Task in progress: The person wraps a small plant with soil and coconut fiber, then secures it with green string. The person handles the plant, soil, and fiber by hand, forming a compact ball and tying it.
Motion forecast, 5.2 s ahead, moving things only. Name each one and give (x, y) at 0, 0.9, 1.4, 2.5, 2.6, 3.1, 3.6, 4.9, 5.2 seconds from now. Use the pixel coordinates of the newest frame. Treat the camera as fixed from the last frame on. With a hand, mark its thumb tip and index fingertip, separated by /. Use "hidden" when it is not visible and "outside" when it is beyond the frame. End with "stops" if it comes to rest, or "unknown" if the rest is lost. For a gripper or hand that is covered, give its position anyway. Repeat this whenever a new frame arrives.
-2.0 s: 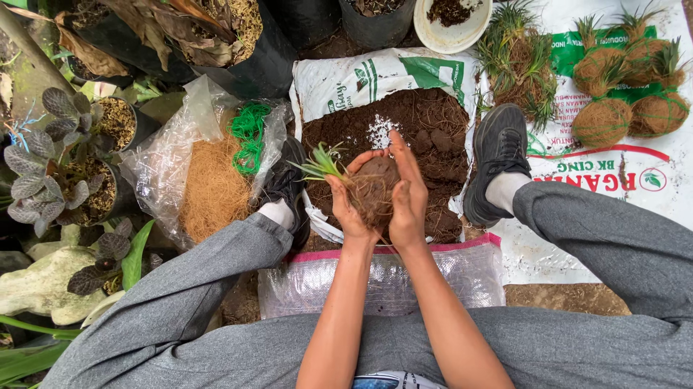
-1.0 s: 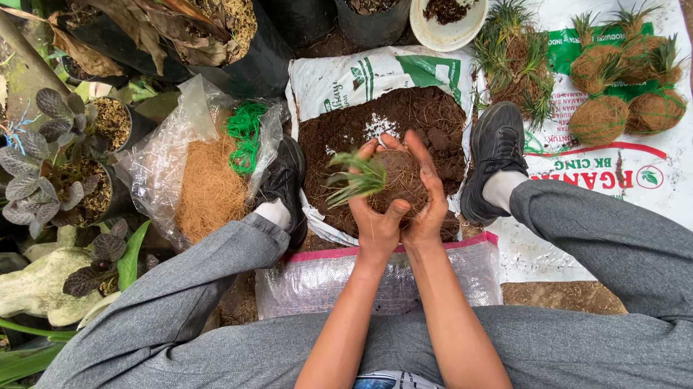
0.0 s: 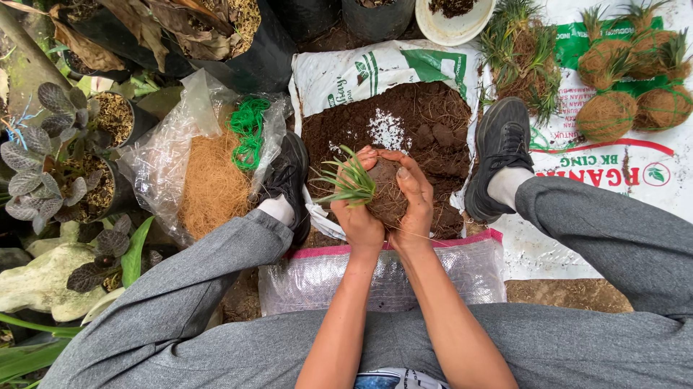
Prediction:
soil ball with small green plant: (384, 191) (380, 182) (378, 180) (386, 183) (385, 178) (391, 177) (399, 180) (380, 192) (386, 190)
left hand: (362, 178)/(376, 160) (377, 177)/(376, 153) (361, 169)/(376, 149) (357, 163)/(378, 154) (353, 163)/(375, 156) (392, 165)/(379, 148) (376, 165)/(387, 155) (367, 174)/(382, 158) (371, 175)/(390, 173)
right hand: (403, 170)/(387, 155) (404, 170)/(384, 144) (414, 161)/(392, 133) (402, 171)/(396, 156) (394, 168)/(396, 155) (413, 157)/(400, 149) (428, 156)/(402, 149) (398, 163)/(386, 166) (404, 170)/(408, 151)

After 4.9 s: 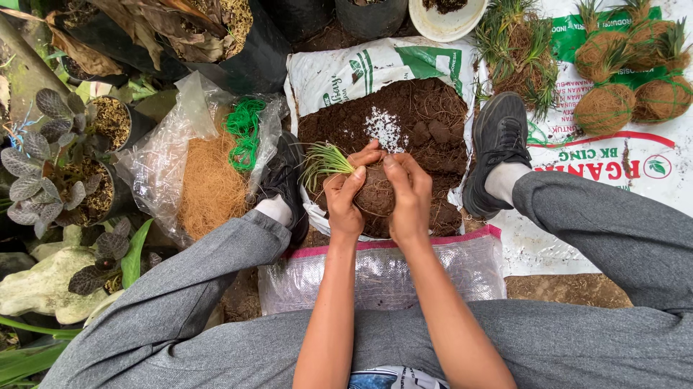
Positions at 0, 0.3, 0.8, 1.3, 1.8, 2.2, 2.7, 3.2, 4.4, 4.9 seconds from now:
left hand: (361, 171)/(376, 155) (366, 173)/(385, 170) (363, 170)/(382, 165) (356, 171)/(361, 151) (359, 160)/(370, 147) (360, 161)/(369, 147) (371, 178)/(369, 152) (359, 178)/(364, 155) (362, 170)/(372, 154) (348, 159)/(370, 151)
right hand: (392, 159)/(382, 164) (397, 166)/(402, 147) (387, 165)/(394, 147) (406, 157)/(383, 154) (372, 182)/(380, 159) (375, 180)/(382, 151) (386, 171)/(384, 143) (398, 175)/(385, 142) (386, 168)/(381, 140) (374, 181)/(374, 157)

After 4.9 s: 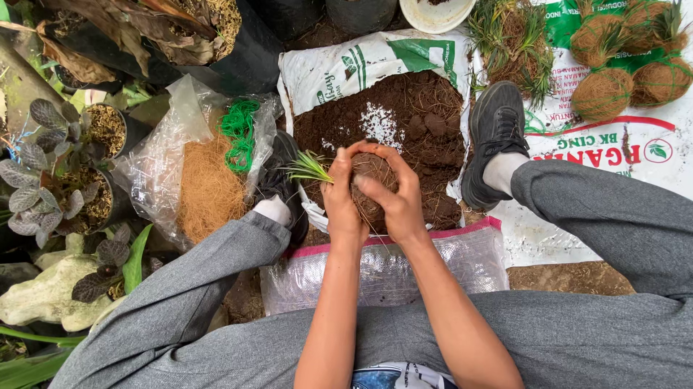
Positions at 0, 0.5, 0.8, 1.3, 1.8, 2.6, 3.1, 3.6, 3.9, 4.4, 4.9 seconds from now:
left hand: (339, 158)/(362, 149) (363, 162)/(367, 145) (354, 165)/(365, 142) (346, 164)/(362, 154) (346, 161)/(365, 134) (345, 165)/(373, 161) (371, 165)/(365, 146) (367, 164)/(367, 143) (367, 160)/(372, 141) (365, 162)/(371, 154) (361, 163)/(369, 150)
right hand: (366, 179)/(365, 154) (392, 158)/(379, 147) (379, 166)/(372, 155) (391, 157)/(380, 151) (379, 167)/(376, 156) (401, 161)/(392, 155) (389, 161)/(383, 148) (390, 160)/(383, 151) (393, 158)/(388, 149) (384, 162)/(383, 155) (384, 161)/(380, 156)

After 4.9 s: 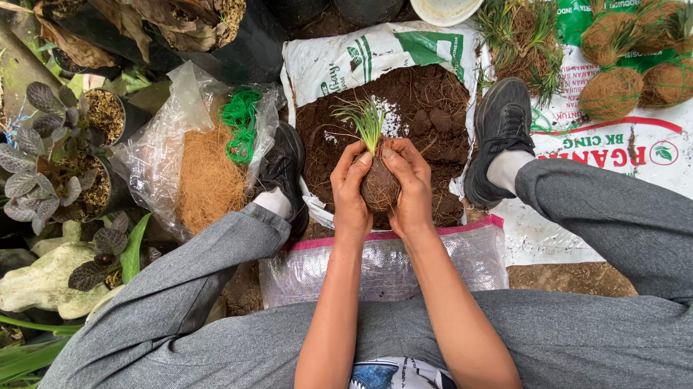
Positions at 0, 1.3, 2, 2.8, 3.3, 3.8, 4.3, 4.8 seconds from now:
soil ball with small green plant: (380, 179) (381, 180) (377, 164) (374, 168) (378, 174) stops
left hand: (365, 157)/(373, 144) (357, 157)/(377, 141) (376, 168)/(364, 133) (365, 162)/(350, 130) (354, 158)/(365, 147) (347, 163)/(365, 149) (344, 158)/(366, 149) (372, 162)/(368, 144)
right hand: (388, 156)/(385, 151) (369, 162)/(378, 149) (385, 173)/(391, 136) (390, 161)/(399, 122) (396, 162)/(398, 116) (391, 160)/(376, 128) (377, 161)/(373, 138) (384, 160)/(378, 146)

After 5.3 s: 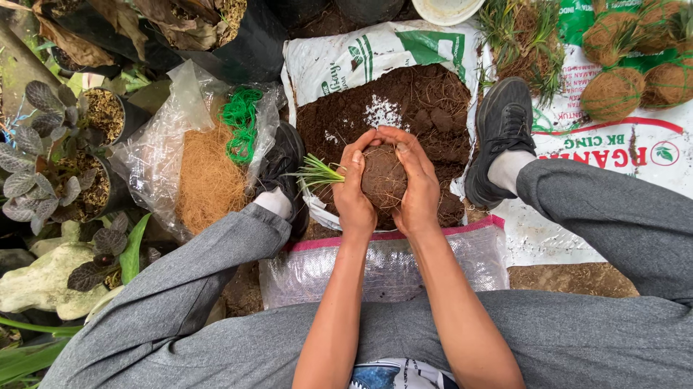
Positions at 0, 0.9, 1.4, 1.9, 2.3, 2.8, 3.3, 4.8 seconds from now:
left hand: (355, 154)/(375, 136) (345, 156)/(362, 132) (348, 159)/(364, 155) (379, 171)/(379, 160) (343, 172)/(364, 172) (360, 173)/(380, 185) (355, 166)/(375, 176) (371, 153)/(376, 138)
right hand: (403, 143)/(386, 128) (375, 161)/(370, 146) (380, 161)/(377, 146) (402, 155)/(386, 145) (375, 160)/(368, 151) (389, 151)/(379, 144) (398, 152)/(379, 141) (384, 156)/(384, 138)

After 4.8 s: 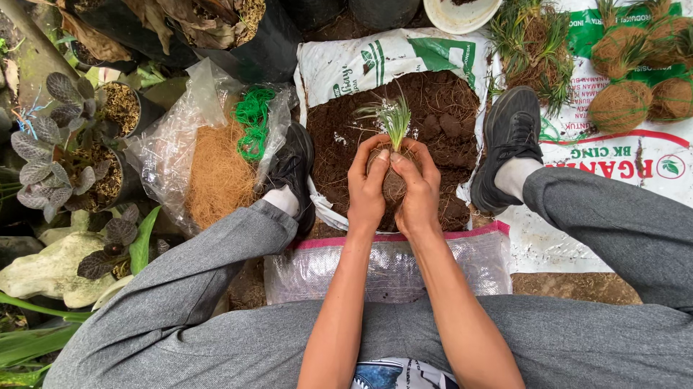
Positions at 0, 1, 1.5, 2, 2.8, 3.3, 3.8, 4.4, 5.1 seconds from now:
left hand: (384, 154)/(389, 140) (368, 149)/(381, 134) (371, 147)/(381, 138) (385, 151)/(380, 139) (383, 154)/(390, 142) (394, 153)/(396, 141) (392, 156)/(393, 142) (357, 154)/(380, 139) (376, 158)/(389, 149)
right hand: (397, 157)/(397, 140) (407, 150)/(400, 134) (398, 154)/(401, 140) (405, 152)/(399, 142) (412, 152)/(403, 143) (410, 152)/(407, 144) (411, 154)/(414, 145) (413, 149)/(399, 146) (394, 156)/(400, 147)

